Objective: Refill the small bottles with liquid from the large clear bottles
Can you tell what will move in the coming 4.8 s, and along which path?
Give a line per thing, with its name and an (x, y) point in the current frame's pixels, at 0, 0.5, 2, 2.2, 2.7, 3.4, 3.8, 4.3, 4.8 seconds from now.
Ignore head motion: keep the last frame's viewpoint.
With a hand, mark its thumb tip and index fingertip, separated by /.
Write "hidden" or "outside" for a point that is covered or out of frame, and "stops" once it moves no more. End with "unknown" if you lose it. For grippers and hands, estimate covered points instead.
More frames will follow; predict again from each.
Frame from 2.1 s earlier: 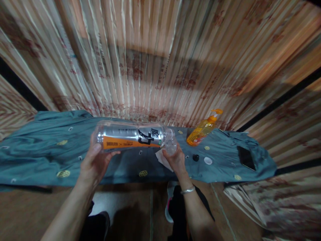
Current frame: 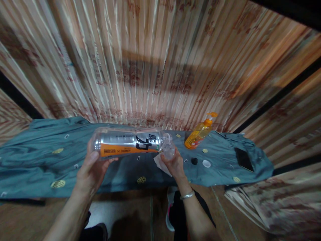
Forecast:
left hand: (99, 149)/(102, 132) (99, 149)/(101, 131) (99, 150)/(102, 133) (97, 150)/(102, 133) (99, 150)/(102, 133) (99, 152)/(102, 132) (111, 156)/(102, 133) (116, 155)/(101, 133) (117, 154)/(103, 134)

